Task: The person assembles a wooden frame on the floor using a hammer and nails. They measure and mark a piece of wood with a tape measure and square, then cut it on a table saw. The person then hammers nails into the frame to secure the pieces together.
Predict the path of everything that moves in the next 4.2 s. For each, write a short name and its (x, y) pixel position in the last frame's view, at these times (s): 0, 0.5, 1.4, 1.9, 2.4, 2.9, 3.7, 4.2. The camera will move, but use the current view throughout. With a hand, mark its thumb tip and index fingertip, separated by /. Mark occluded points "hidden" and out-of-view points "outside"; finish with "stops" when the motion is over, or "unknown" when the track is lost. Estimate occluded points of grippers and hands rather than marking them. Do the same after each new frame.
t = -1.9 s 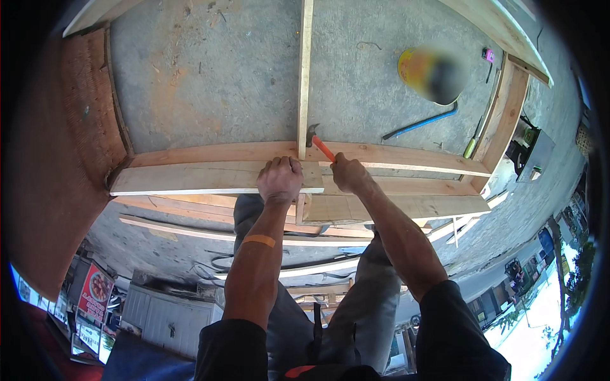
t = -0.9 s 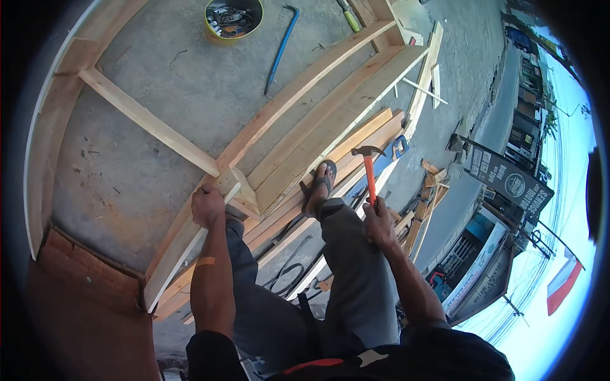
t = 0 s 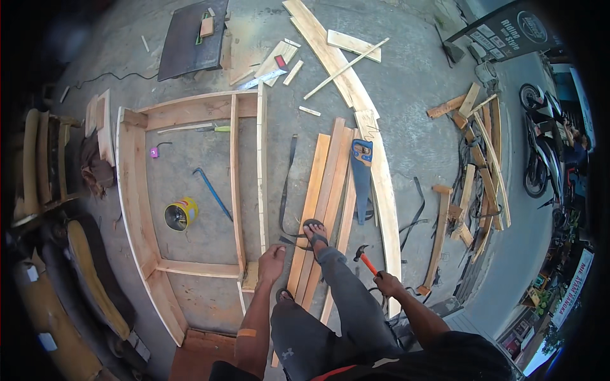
orange-handled claw hammer: (369, 264) (376, 241) (321, 91) stops
short pale wooden board: (276, 63) (276, 63) (276, 63) (276, 63) (274, 72) (230, 39) (226, 101) (227, 113)
left hand: (281, 250)/(282, 248) (253, 288)/(256, 292) (253, 195)/(259, 200) (284, 218)/(285, 223) (284, 210)/(290, 216) (252, 138)/(251, 142) (251, 106)/(255, 97) (283, 115)/(288, 111)
right hand: (373, 278)/(377, 278) (376, 256)/(379, 260) (336, 98)/(338, 99) (291, 54)/(302, 43) (290, 61)/(303, 57) (259, 42)/(263, 37) (226, 99)/(240, 95) (246, 102)/(249, 95)

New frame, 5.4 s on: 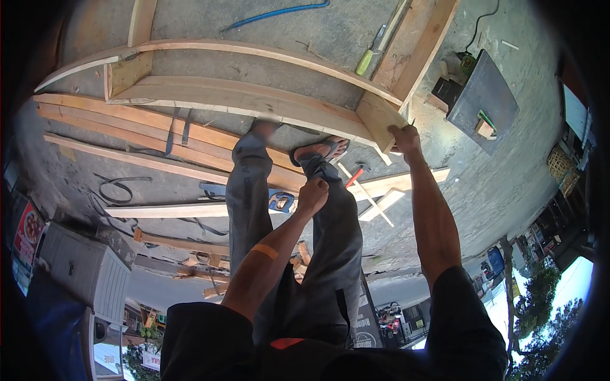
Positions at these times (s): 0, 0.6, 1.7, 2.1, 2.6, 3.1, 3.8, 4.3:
short pale wooden board: (383, 122) (276, 87) (245, 87) (268, 173) (280, 264) (222, 261) (223, 185) outside
left hand: (324, 182)/(325, 185) (305, 171)/(308, 172) (270, 163)/(277, 163) (272, 158)/(300, 153) (248, 212)/(264, 213) (200, 233)/(212, 228) (201, 153)/(226, 139) outside
right hand: (389, 126)/(391, 128) (295, 88)/(304, 91) (307, 100)/(313, 97) (332, 218)/(331, 205) (408, 230)/(400, 220) unknown

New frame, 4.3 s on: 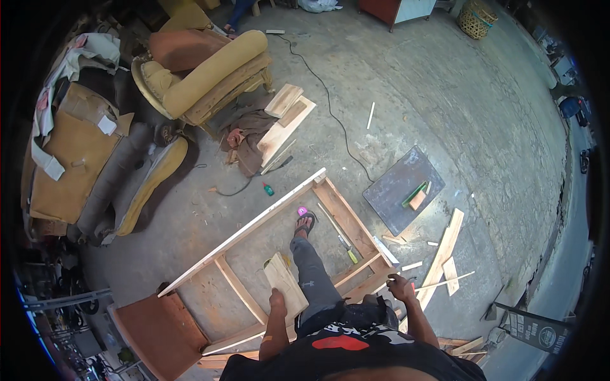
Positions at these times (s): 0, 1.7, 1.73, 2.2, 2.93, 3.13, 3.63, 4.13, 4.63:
pink and blue tape measure: (302, 211) hidden hidden hidden (325, 217) (333, 228) (336, 239) (360, 227) (367, 230)
left hand: (271, 291)/(277, 294) (327, 210)/(329, 209) (327, 209)/(329, 208) (317, 210)/(321, 207) (323, 223)/(332, 221) (329, 233)/(342, 233) (334, 243)/(345, 241) (360, 230)/(359, 226) (368, 233)/(368, 229)
right hand: (386, 286)/(387, 280) (340, 249)/(341, 246) (338, 249)/(339, 246) (338, 244)/(340, 241) (335, 241)/(335, 240) (341, 237)/(340, 233) (343, 246)/(342, 246) (378, 261)/(375, 260) (385, 260)/(382, 260)

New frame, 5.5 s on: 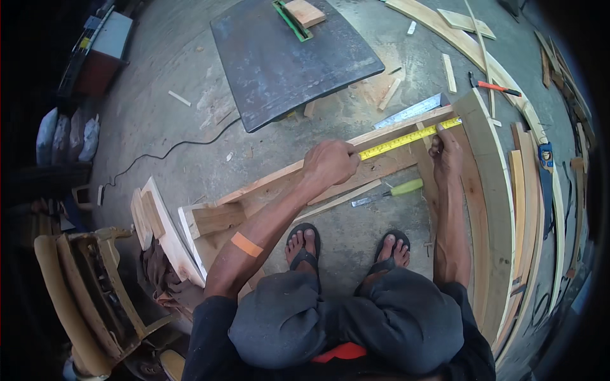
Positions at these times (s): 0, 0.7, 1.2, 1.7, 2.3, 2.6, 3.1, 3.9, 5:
short pale wooden board: hidden (232, 293) (232, 293) (232, 293) (235, 291) (177, 265) (334, 171) (413, 137) (413, 137)
pink and blue tape measure: (351, 157) (201, 308) (215, 288) (199, 294) (237, 309) (182, 291) (289, 198) (386, 190) (343, 148)
wide plank with a dark knot: (172, 238) (172, 238) (180, 238) (173, 244) (166, 213) stops
left hand: (356, 158)/(350, 159) (189, 294)/(194, 295) (199, 282)/(202, 284) (183, 283)/(190, 282) (235, 293)/(232, 293) (177, 277)/(176, 274) (307, 173)/(298, 153) (396, 169)/(386, 158) (343, 151)/(331, 148)
right hand: (440, 127)/(437, 134) (362, 181)/(366, 180) (355, 185)/(365, 183) (319, 178)/(326, 174) (326, 187)/(330, 183) (304, 198)/(308, 190) (328, 201)/(326, 190) (392, 187)/(388, 184) (455, 152)/(457, 150)

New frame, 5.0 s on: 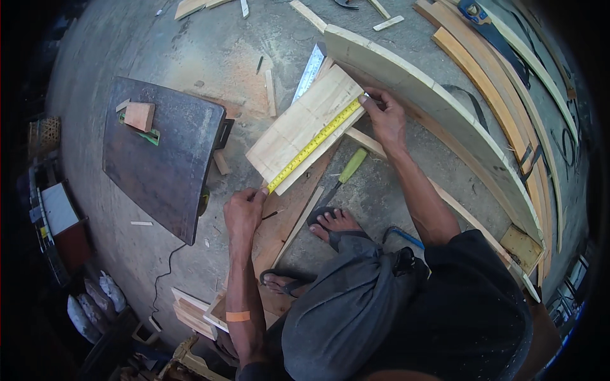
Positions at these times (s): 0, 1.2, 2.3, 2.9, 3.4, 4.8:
pink and blue tape measure: (259, 194) (244, 196) (265, 193) (283, 169) (290, 190) (249, 280)
yellow tin can of nails: hidden (433, 292) hidden hidden hidden (472, 241)
left hand: (264, 191)/(256, 194) (251, 177)/(245, 188) (268, 187)/(262, 194) (279, 162)/(280, 168) (286, 188)/(283, 188) (272, 278)/(261, 275)
right hand: (360, 96)/(363, 89) (452, 286)/(450, 274) (354, 209)/(345, 201) (356, 205)/(352, 201) (371, 205)/(367, 199) (281, 32)/(276, 31)

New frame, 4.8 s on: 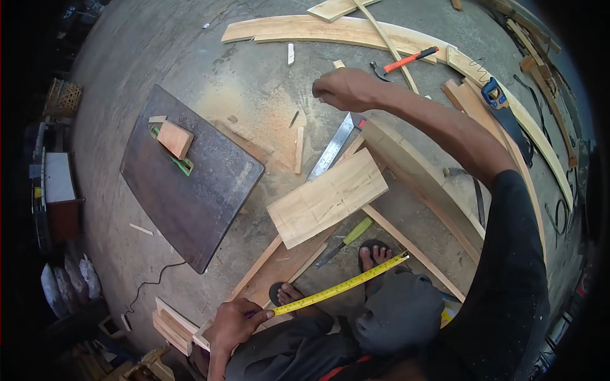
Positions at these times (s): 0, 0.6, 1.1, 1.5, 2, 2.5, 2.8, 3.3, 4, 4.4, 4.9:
pink and blue tape measure: (252, 315) (294, 276) (322, 289) (306, 280) (319, 273) (319, 276) (271, 250) (269, 237) stops
short green pencil: (294, 119) (300, 114) (483, 189) (410, 223) (407, 199) (409, 202) (388, 205) (369, 213) (327, 190) (344, 173) (339, 181)
left hand: (273, 317)/(263, 313) (308, 272)/(301, 275) (332, 278)/(325, 282) (318, 267)/(310, 272) (331, 263)/(322, 268) (327, 266)/(318, 269) (278, 247)/(269, 248) (276, 233)/(266, 234) stops
right hand: (327, 99)/(322, 96) (307, 110)/(301, 106) (475, 188)/(466, 182) (401, 222)/(403, 217) (395, 194)/(391, 197) (394, 196)/(390, 201) (375, 202)/(376, 204) (366, 221)/(363, 209) (320, 193)/(325, 188) (338, 173)/(341, 170) (332, 183)/(337, 180)

